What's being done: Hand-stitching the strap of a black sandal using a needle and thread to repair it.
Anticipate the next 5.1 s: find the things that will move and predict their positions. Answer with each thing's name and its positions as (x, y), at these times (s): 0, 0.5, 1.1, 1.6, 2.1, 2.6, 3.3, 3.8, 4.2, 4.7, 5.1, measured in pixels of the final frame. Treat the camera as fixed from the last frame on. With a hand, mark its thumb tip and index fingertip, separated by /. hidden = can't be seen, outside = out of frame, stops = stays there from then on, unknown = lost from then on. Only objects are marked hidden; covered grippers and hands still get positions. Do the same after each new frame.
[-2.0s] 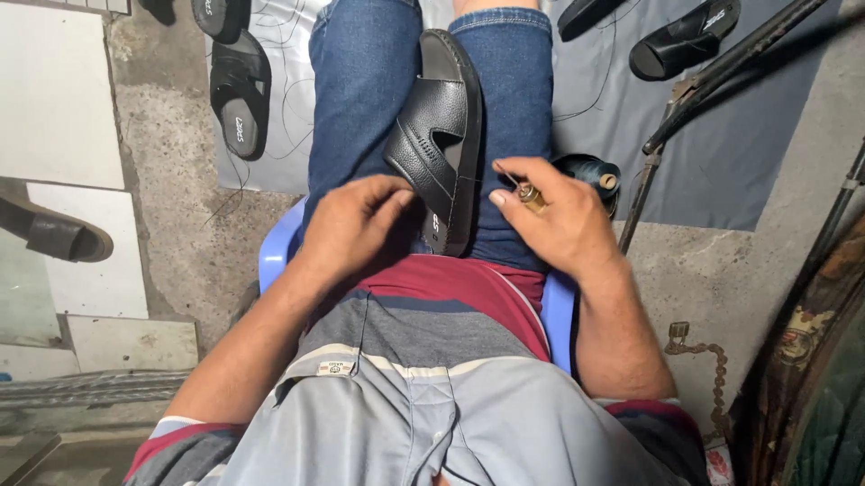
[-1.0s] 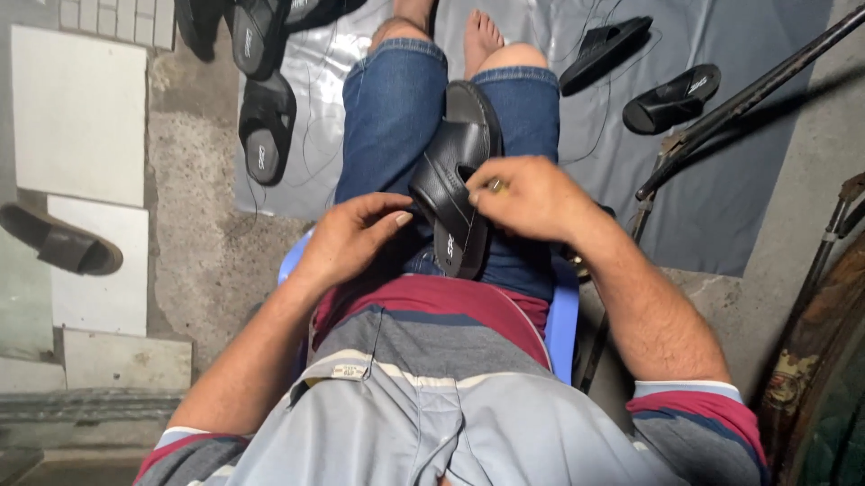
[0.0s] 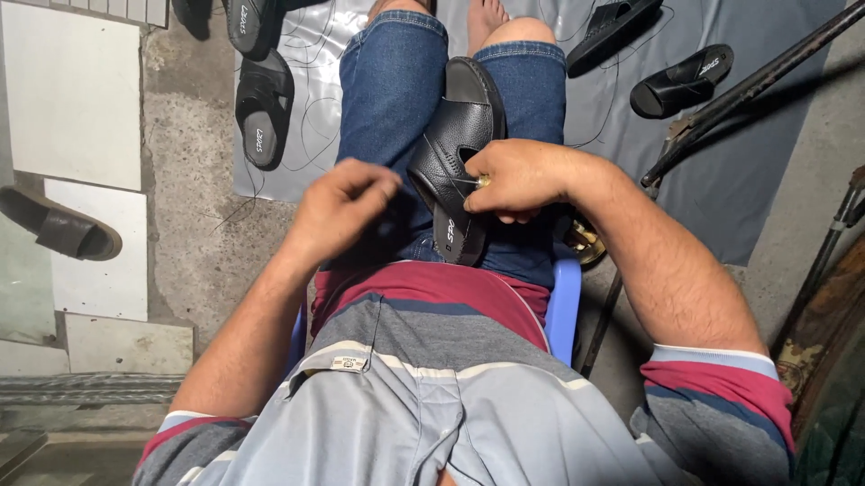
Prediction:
brass-handled stitching awl: (482, 181) (488, 183) (493, 169) (526, 168) (742, 76) hidden hidden hidden hidden hidden hidden
black stitching thread: (453, 181) (450, 193) (460, 188) (482, 185) (414, 195) hidden hidden hidden (361, 183) (363, 184) (364, 175)
left hand: (388, 194)/(396, 184) (398, 199)/(404, 185) (454, 193)/(455, 167) (450, 207)/(446, 206) (380, 129)/(389, 125) (398, 186)/(386, 149) (476, 210)/(472, 184) (478, 208)/(480, 180) (479, 207)/(480, 185) (481, 202)/(480, 199) (477, 194)/(480, 190)
right hand: (474, 204)/(487, 209) (472, 202)/(481, 205) (469, 183)/(467, 188) (493, 173)/(492, 171) (669, 69)/(647, 62) (549, 204)/(532, 177) (518, 199)/(499, 186) (523, 197)/(498, 183) (522, 197)/(497, 183) (519, 205)/(496, 179) (513, 193)/(494, 176)

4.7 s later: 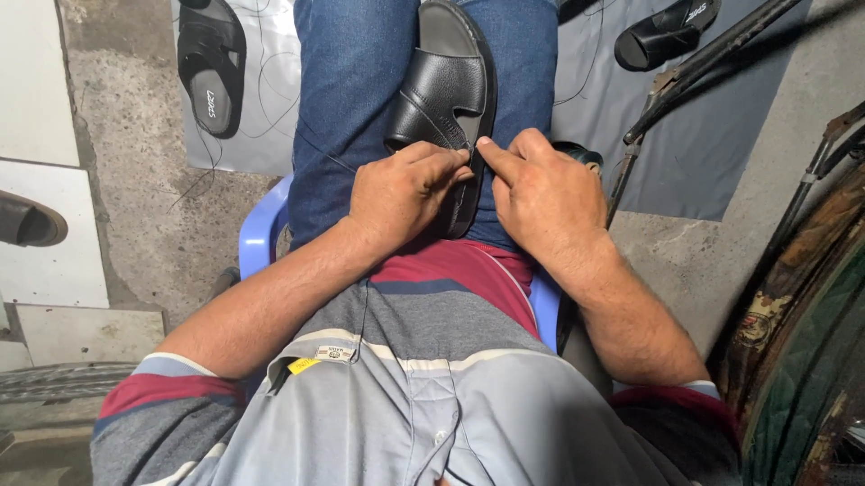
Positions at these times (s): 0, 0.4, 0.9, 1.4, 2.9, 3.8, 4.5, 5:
black leather sandal: (446, 108) (441, 103) (438, 86) (454, 94) (443, 91) (438, 102) (442, 104) (440, 111)
brass-handled stitching awl: hidden hidden hidden hidden (462, 136) (523, 159) (629, 161) (514, 161)
black stitching thread: (328, 154) (329, 144) (327, 130) hidden hidden (461, 147) (485, 141) (470, 146)
left hand: (463, 171)/(462, 167) (458, 162)/(461, 157) (447, 155)/(451, 142) (441, 161)/(453, 153) (444, 144)/(454, 120) (426, 171)/(439, 126) (419, 148)/(423, 133) (397, 173)/(393, 174)
right hand: (505, 173)/(479, 144) (497, 159)/(476, 140) (479, 140)/(464, 126) (487, 152)/(477, 135) (478, 159)/(470, 142) (483, 155)/(484, 147) (634, 120)/(640, 141) (493, 154)/(491, 144)

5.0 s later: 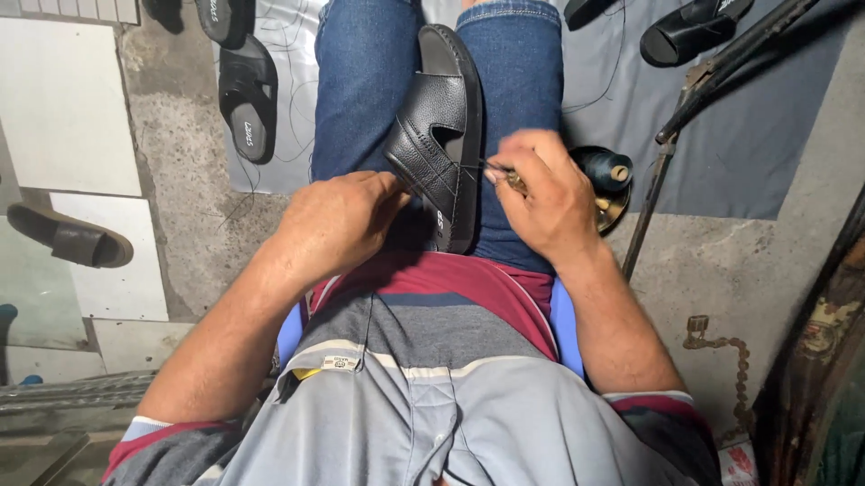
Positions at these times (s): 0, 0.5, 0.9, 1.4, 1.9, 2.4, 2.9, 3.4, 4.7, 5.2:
black leather sandal: (439, 135) (441, 137) (438, 130) (434, 117) (431, 136) (434, 126) (440, 128) (440, 128) (449, 126) (450, 128)
brass-handled stitching awl: (514, 178) (578, 181) (511, 185) (508, 190) (470, 164) (462, 163) hidden hidden (472, 164) (504, 168)
black stitching thread: (469, 166) (499, 167) (467, 174) (476, 173) (397, 168) (325, 163) (335, 171) (330, 168) hidden (481, 159)
left hand: (400, 197)/(397, 197) (410, 205)/(430, 191) (445, 174)/(448, 147) (452, 195)/(458, 163) (290, 143)/(284, 103) (448, 186)/(445, 168) (455, 180)/(457, 177) (454, 178)/(457, 175) (435, 165)/(451, 145) (455, 154)/(468, 144)
right hand: (494, 172)/(490, 163) (538, 169)/(541, 152) (480, 178)/(477, 172) (476, 187)/(476, 180) (503, 180)/(475, 160) (498, 174)/(470, 162) (500, 180)/(473, 162) (501, 172)/(475, 160) (486, 174)/(476, 165) (548, 189)/(519, 156)

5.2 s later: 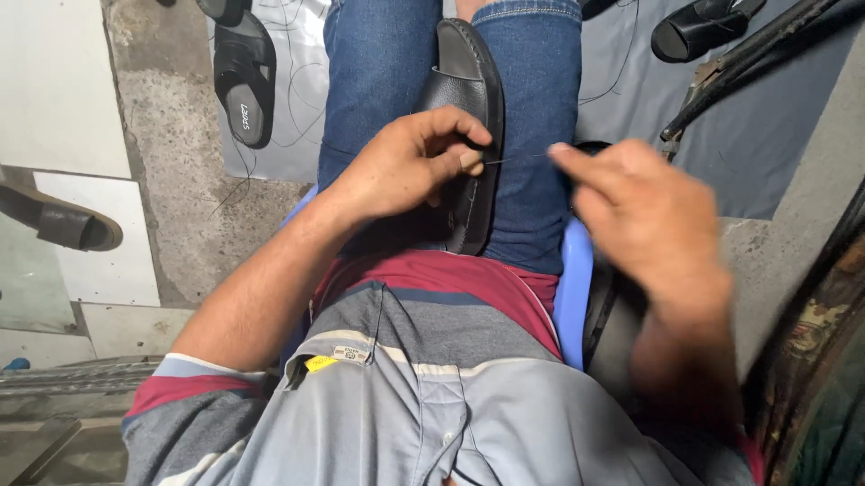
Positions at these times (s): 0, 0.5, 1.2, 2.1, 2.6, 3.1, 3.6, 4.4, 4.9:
black leather sandal: (464, 124) (455, 130) (454, 131) (456, 125) (450, 109) (456, 119) stops
brass-handled stitching awl: (520, 170) (552, 175) (769, 140) (542, 168) (557, 178) (602, 203) hidden hidden hidden
left hand: (471, 155)/(486, 145) (448, 198)/(457, 157) (427, 175)/(434, 169) (470, 192)/(461, 152) (494, 191)/(506, 157) unknown
right hand: (564, 194)/(535, 158) (509, 174)/(516, 183) (828, 83)/(821, 84) (508, 149)/(504, 140) (526, 157)/(527, 156) (592, 198)/(595, 194) (555, 186)/(589, 173) (565, 199)/(570, 181) (531, 193)/(546, 181)

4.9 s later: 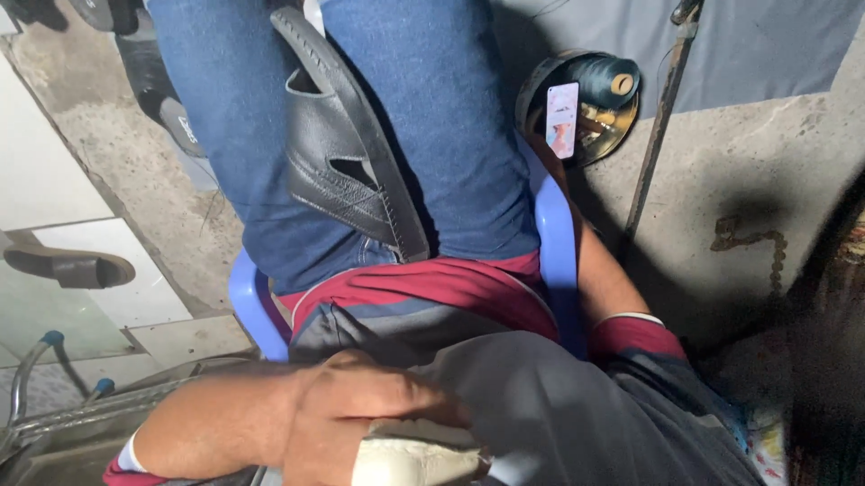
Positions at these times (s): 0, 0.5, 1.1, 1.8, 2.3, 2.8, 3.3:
brass-handled stitching awl: hidden hidden hidden hidden (616, 92) (351, 231) (349, 217)
black stitching thread: hidden hidden hidden hidden hidden (197, 286) (205, 271)
left hand: (401, 413)/(446, 430) (477, 469)/(506, 452) (444, 263)/(447, 256) (434, 259)/(437, 252) (350, 243)/(314, 203) (347, 255)/(339, 236) (342, 245)/(337, 220)
right hand: (511, 148)/(526, 128) (544, 148)/(561, 130) (557, 142)/(576, 134) (535, 137)/(570, 131) (611, 94)/(604, 93) (389, 238)/(356, 227) (395, 221)/(348, 212)

